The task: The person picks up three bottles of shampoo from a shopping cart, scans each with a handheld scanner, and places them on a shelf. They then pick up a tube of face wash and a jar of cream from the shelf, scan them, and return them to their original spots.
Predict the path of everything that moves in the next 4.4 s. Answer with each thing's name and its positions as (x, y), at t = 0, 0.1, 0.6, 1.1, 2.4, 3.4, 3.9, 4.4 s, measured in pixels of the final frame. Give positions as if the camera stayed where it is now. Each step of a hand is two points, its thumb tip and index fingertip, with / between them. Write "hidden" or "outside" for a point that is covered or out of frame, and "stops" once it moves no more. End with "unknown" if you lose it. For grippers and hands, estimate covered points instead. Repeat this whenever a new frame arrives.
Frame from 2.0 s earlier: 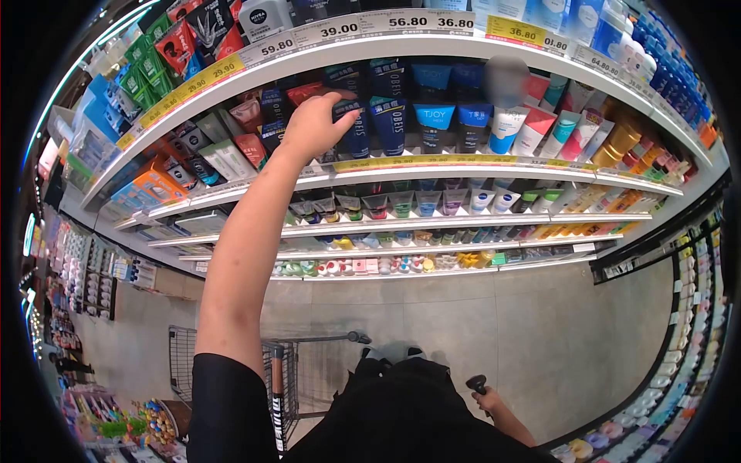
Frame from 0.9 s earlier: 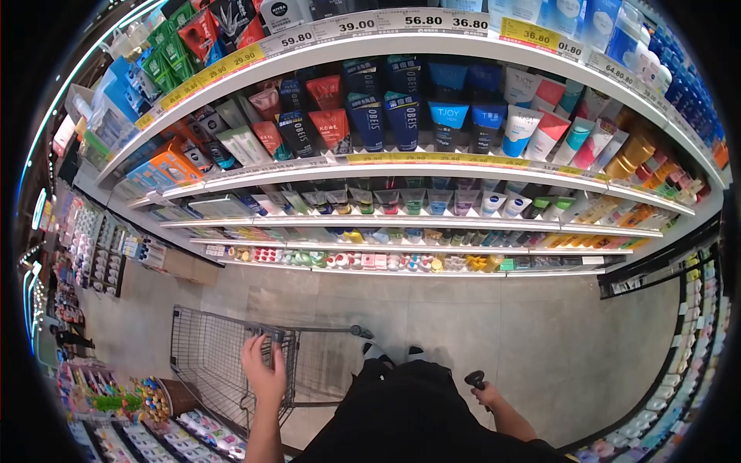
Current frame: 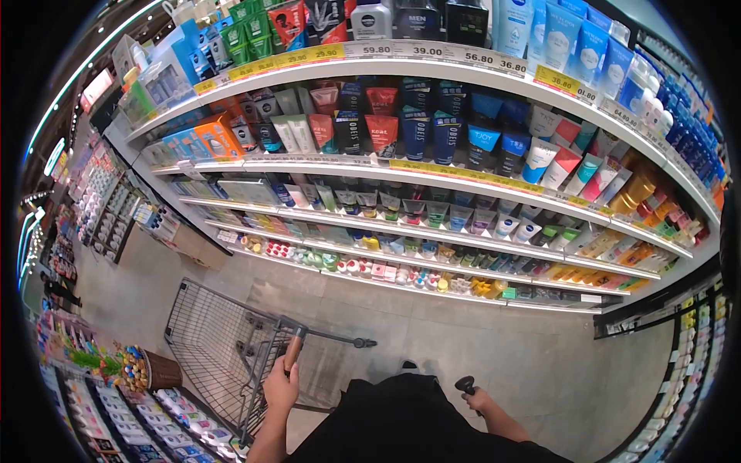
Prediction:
black handheld barcode scanner: (465, 384) (462, 384) (443, 397) (438, 431) (432, 422) (439, 433) (471, 454) (528, 457)
metal shopping cart: (232, 353) (228, 355) (209, 363) (208, 364) (219, 348) (230, 336) (274, 341) (335, 360)
left hand: (295, 366)/(287, 357) (295, 366)/(287, 356) (291, 375)/(282, 362) (293, 378)/(280, 361) (294, 379)/(281, 359) (293, 380)/(283, 361) (310, 388)/(287, 370) (510, 446)/(510, 425)
right hand: (461, 396)/(470, 396) (459, 396)/(468, 394) (439, 410)/(448, 407) (431, 441)/(441, 440) (424, 434)/(435, 432) (432, 444)/(439, 446) (463, 462)/outside outside

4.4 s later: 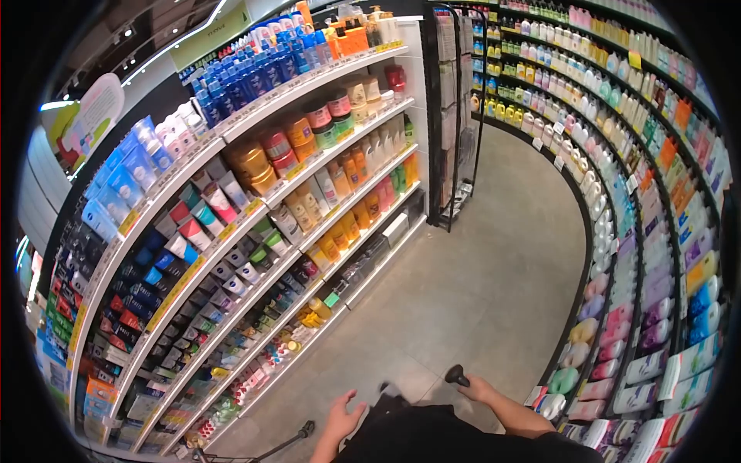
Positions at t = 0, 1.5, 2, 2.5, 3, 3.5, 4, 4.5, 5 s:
black handheld barcode scanner: (455, 375) (386, 173) (389, 167) (391, 157) (421, 133) (445, 135) (459, 135) (455, 127) (437, 120)
red cream jar: (395, 75) (395, 75) (393, 71) (394, 72) (394, 72) (395, 72) (392, 73) (401, 106) (391, 117)
left hand: (365, 405)/(352, 391) (400, 170)/(394, 179) (401, 162)/(395, 171) (408, 154)/(398, 161) (437, 129)/(431, 134) (408, 76)/(383, 69) (409, 75)/(385, 75) (386, 101)/(407, 97) (381, 114)/(398, 108)
right hand: (456, 390)/(463, 383) (408, 84)/(415, 75) (390, 79)/(403, 64) (403, 86)/(410, 77) (429, 144)/(424, 139) (450, 140)/(448, 140) (460, 142)/(459, 140) (455, 134)/(454, 135) (448, 124)/(436, 121)

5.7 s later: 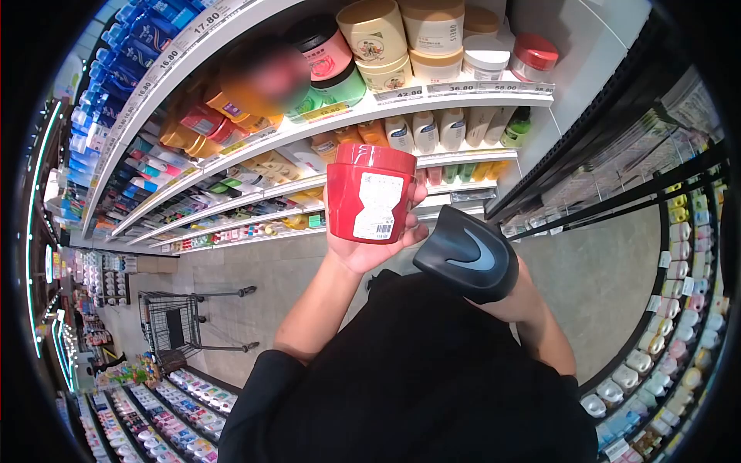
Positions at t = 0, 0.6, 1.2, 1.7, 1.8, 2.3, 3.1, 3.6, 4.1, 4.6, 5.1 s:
black handheld barcode scanner: (468, 255) (515, 197) (514, 188) (515, 185) (520, 186) (492, 207) (477, 190) (397, 232) (306, 300) (301, 336) (327, 343)
red cream jar: (369, 193) (431, 202) (461, 198) (464, 194) (466, 194) (397, 187) (420, 209) (351, 262) (285, 308) (282, 340) (305, 347)
left hand: (328, 175)/(408, 172) (457, 219)/(399, 163) (462, 241)/(425, 158) (468, 238)/(430, 153) (465, 235)/(424, 152) (354, 167)/(411, 162) (397, 207)/(382, 174) (292, 290)/(327, 232) (242, 313)/(272, 298) (245, 343)/(271, 326) (269, 347)/(299, 331)
right hand: (465, 296)/(461, 255) (490, 215)/(488, 204) (502, 204)/(484, 194) (507, 198)/(485, 187) (503, 199)/(497, 186) (460, 240)/(459, 215) (442, 226)/(457, 195) (384, 272)/(384, 232) (292, 319)/(307, 300) (284, 358)/(307, 333) (306, 364)/(330, 340)

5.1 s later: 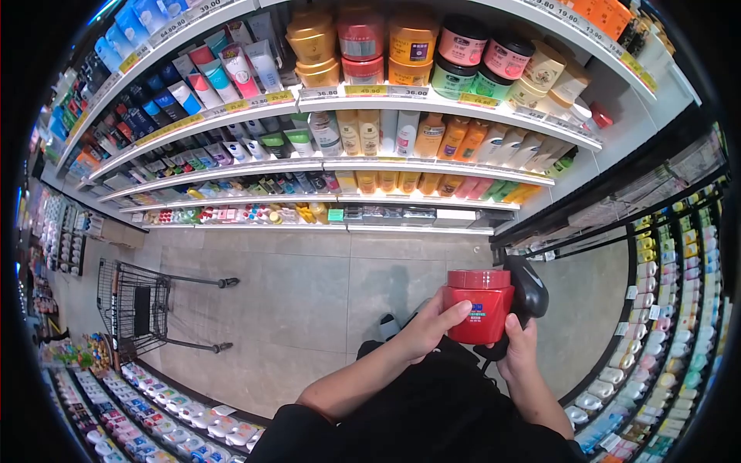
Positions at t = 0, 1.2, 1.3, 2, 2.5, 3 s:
black handheld barcode scanner: (527, 288) (548, 325) (543, 328) (517, 351) (520, 355) (519, 348)
red cream jar: (478, 307) (471, 292) (465, 286) (466, 286) (467, 306) (463, 310)
left hand: (466, 302)/(474, 289) (432, 276)/(488, 278) (415, 268)/(487, 274) (414, 265)/(492, 270) (404, 284)/(489, 275) (415, 285)/(493, 287)
right hand: (510, 313)/(507, 294) (519, 350)/(530, 318) (522, 350)/(531, 326) (500, 380)/(510, 354) (504, 384)/(512, 353) (505, 377)/(514, 347)

